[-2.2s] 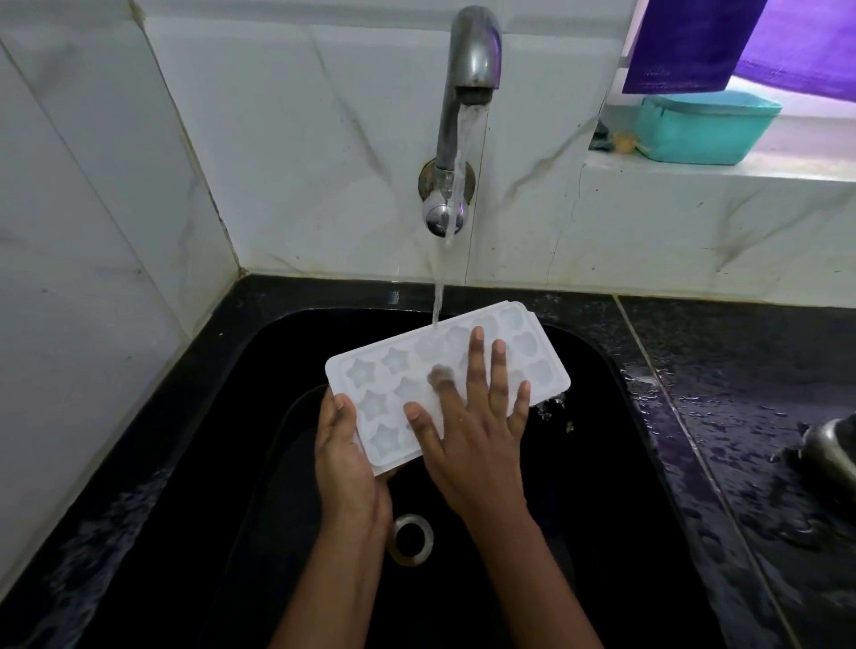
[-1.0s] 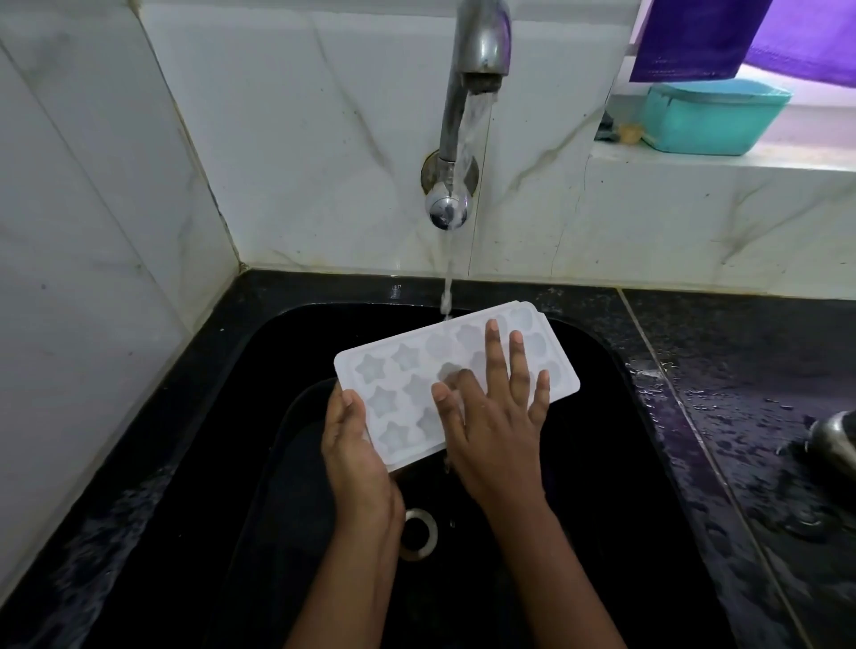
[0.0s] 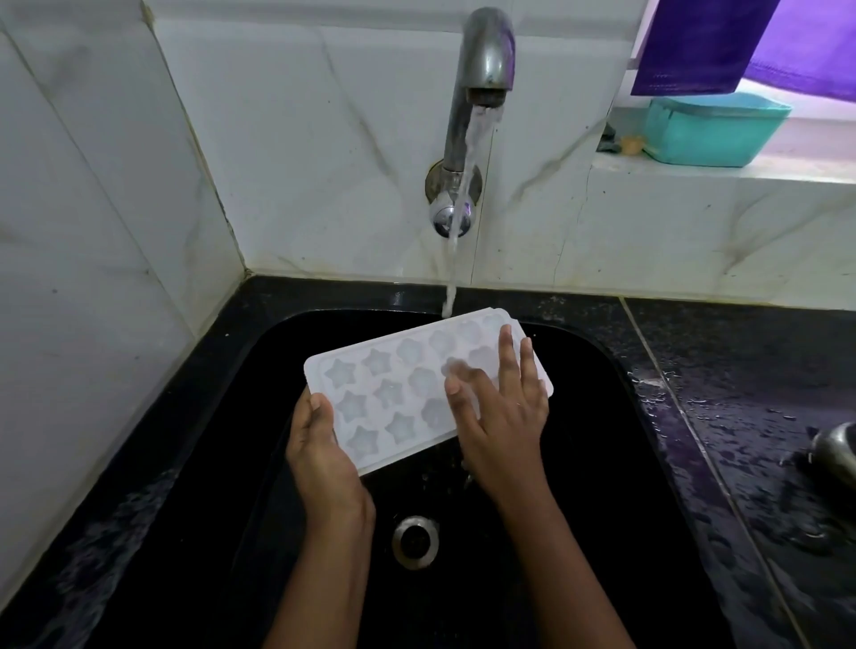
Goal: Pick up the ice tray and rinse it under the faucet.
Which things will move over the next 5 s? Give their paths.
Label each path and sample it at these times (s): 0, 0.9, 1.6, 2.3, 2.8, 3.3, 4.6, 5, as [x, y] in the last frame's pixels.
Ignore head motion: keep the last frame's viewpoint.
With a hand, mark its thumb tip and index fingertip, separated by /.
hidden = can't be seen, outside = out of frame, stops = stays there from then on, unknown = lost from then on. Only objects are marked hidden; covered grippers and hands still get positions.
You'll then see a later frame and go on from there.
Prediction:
white plastic ice tray: [429, 387] [427, 386] [418, 385] [414, 385] [402, 381] [383, 386] [406, 382] [415, 388]
left hand: [323, 392]/[330, 370] [313, 392]/[330, 374] [302, 390]/[319, 373] [302, 385]/[318, 369] [288, 384]/[297, 365] [272, 380]/[280, 363] [289, 375]/[305, 356] [298, 378]/[312, 354]
right hand: [455, 379]/[446, 369] [445, 387]/[440, 373] [431, 392]/[432, 360] [421, 398]/[428, 356] [437, 387]/[428, 374] [438, 386]/[439, 367] [445, 382]/[460, 352] [464, 382]/[468, 364]

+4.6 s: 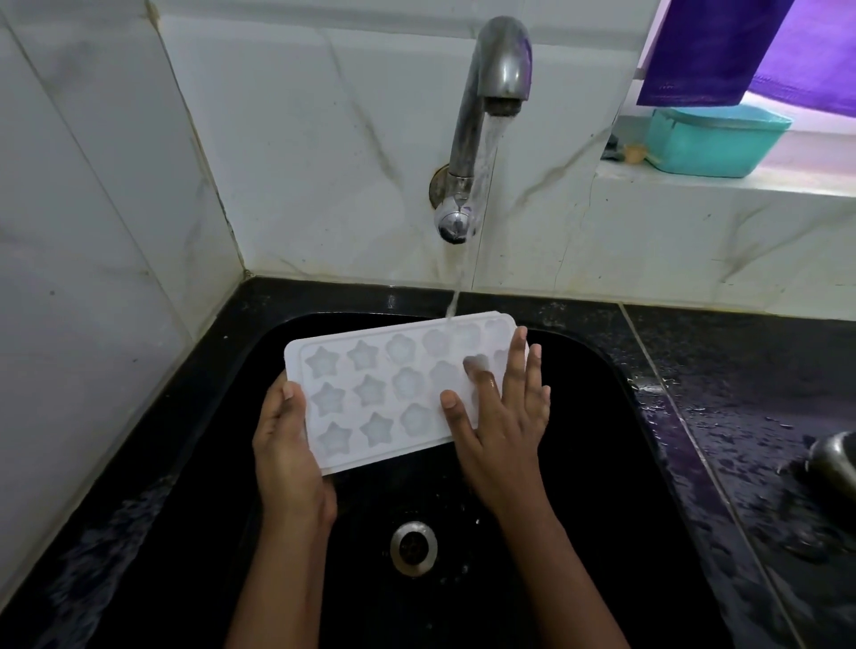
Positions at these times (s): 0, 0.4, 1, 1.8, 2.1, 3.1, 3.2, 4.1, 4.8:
white plastic ice tray: [409, 388] [418, 394] [416, 395] [408, 388] [394, 387] [353, 399] [357, 399] [369, 390] [384, 382]
left hand: [292, 381]/[308, 361] [300, 383]/[314, 359] [296, 381]/[309, 359] [286, 383]/[300, 364] [271, 382]/[285, 363] [233, 386]/[256, 371] [234, 385]/[254, 367] [243, 384]/[260, 364] [264, 382]/[279, 359]
right hand: [449, 389]/[463, 358] [468, 389]/[471, 370] [453, 398]/[463, 368] [497, 379]/[497, 369] [477, 388]/[481, 370] [421, 403]/[438, 370] [428, 403]/[445, 378] [432, 395]/[448, 361] [453, 383]/[464, 348]

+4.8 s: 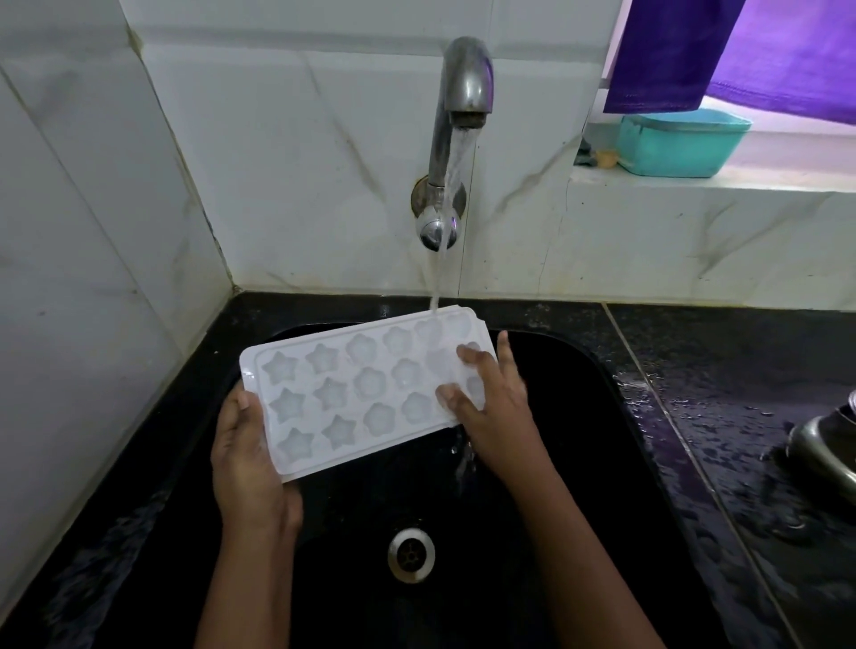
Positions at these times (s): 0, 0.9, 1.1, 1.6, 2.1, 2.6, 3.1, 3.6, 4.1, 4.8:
white plastic ice tray: [373, 388] [487, 391] [487, 392] [469, 390] [477, 384] [474, 385] [481, 380] [479, 381] [441, 372] [457, 372]
left hand: [254, 393]/[268, 370] [387, 400]/[391, 379] [378, 401]/[404, 386] [375, 404]/[390, 384] [379, 401]/[398, 385] [377, 402]/[396, 384] [379, 398]/[397, 378] [383, 400]/[397, 381] [343, 395]/[361, 373] [358, 408]/[375, 386]
right hand: [441, 386]/[450, 352] [415, 437]/[420, 446] [415, 442]/[422, 452] [413, 449]/[414, 454] [404, 457]/[412, 444] [414, 447]/[416, 449] [403, 449]/[412, 437] [426, 433]/[418, 444] [461, 411]/[444, 404] [420, 437]/[430, 419]

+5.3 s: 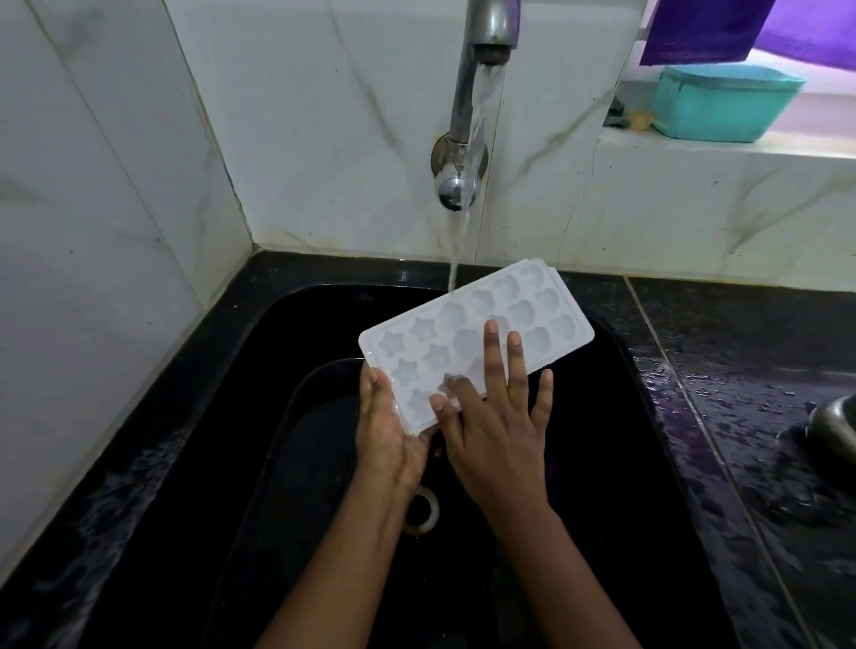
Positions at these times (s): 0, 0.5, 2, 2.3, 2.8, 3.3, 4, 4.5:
white plastic ice tray: [475, 343] [462, 341] [419, 335] [439, 336] [454, 338] [439, 346] stops
left hand: [375, 367]/[392, 346] [367, 368]/[381, 347] [318, 354]/[333, 335] [338, 358]/[354, 338] [349, 360]/[366, 339] [338, 363]/[355, 343] [339, 362]/[351, 341] [329, 358]/[345, 337]
right hand: [440, 391]/[449, 380] [425, 395]/[432, 378] [439, 379]/[441, 360] [439, 381]/[439, 368] [430, 383]/[452, 363] [444, 379]/[448, 374] [446, 380]/[445, 369] [413, 396]/[428, 372]

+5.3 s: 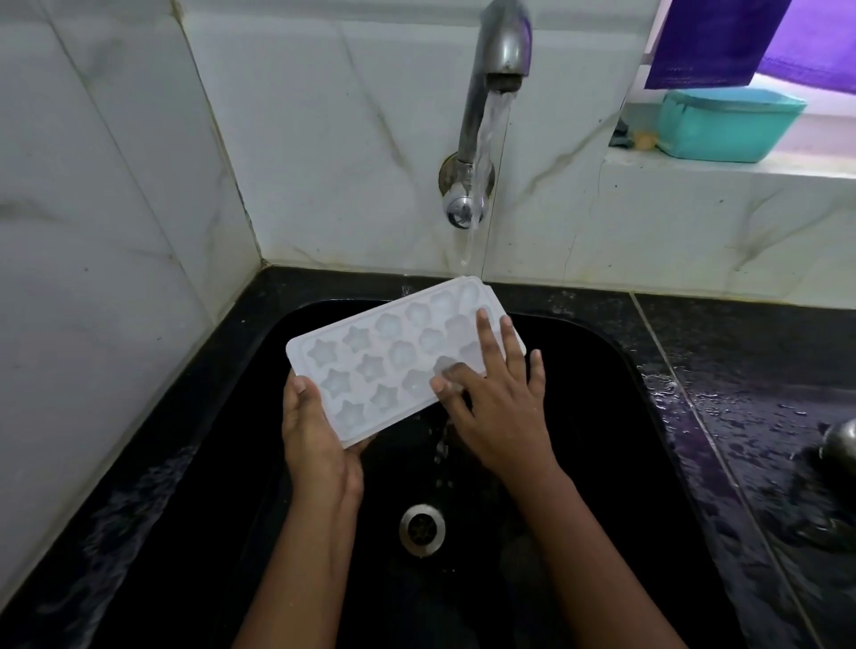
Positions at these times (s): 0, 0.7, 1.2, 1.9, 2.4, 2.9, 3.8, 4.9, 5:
white plastic ice tray: [407, 357] [409, 352] [407, 357] [400, 358] [386, 356] [370, 355] [382, 357] [376, 363] [366, 360]
left hand: [301, 373]/[316, 350] [302, 371]/[316, 349] [303, 370]/[319, 349] [296, 367]/[315, 350] [276, 361]/[296, 347] [259, 360]/[274, 343] [271, 354]/[290, 337] [257, 356]/[271, 342] [246, 360]/[263, 343]
right hand: [438, 376]/[444, 378] [429, 382]/[439, 364] [442, 383]/[447, 377] [487, 362]/[479, 363] [434, 382]/[445, 366] [438, 380]/[447, 365] [444, 385]/[441, 360] [461, 378]/[471, 369] [447, 379]/[452, 357]

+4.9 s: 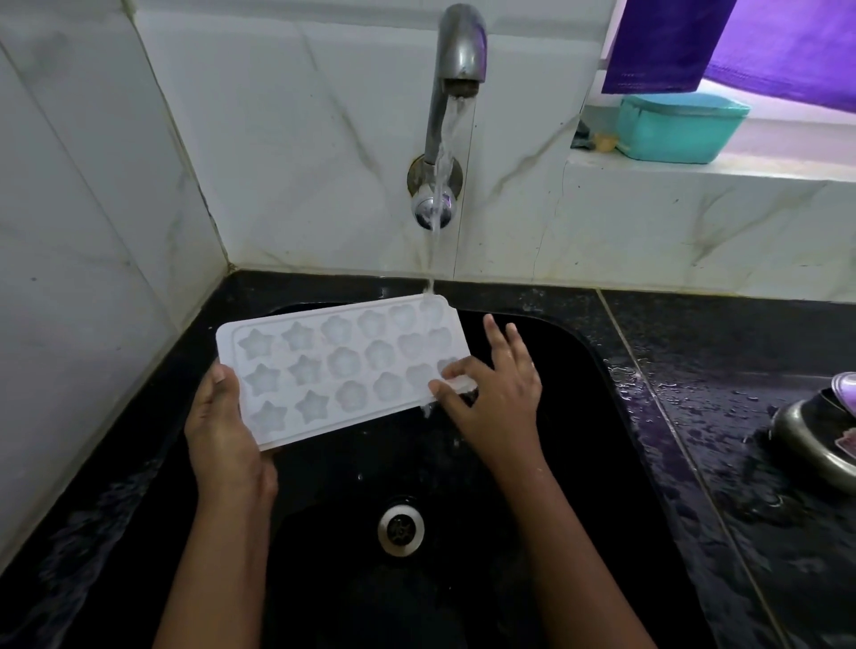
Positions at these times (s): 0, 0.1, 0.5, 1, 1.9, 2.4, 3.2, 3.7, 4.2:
white plastic ice tray: [348, 367] [338, 363] [319, 367] [331, 369] [337, 365] [436, 387] [429, 399] [409, 395] [429, 402]
left hand: [224, 364]/[238, 349] [212, 368]/[229, 350] [189, 373]/[208, 355] [206, 370]/[224, 353] [218, 372]/[234, 355] [327, 379]/[343, 365] [342, 390]/[356, 371] [313, 384]/[322, 365] [326, 383]/[341, 368]
right hand: [433, 378]/[444, 369] [419, 380]/[424, 358] [403, 390]/[410, 357] [410, 393]/[419, 369] [402, 393]/[428, 350] [468, 343]/[515, 318] [350, 397]/[374, 347] [476, 380]/[495, 348] [419, 380]/[445, 339]

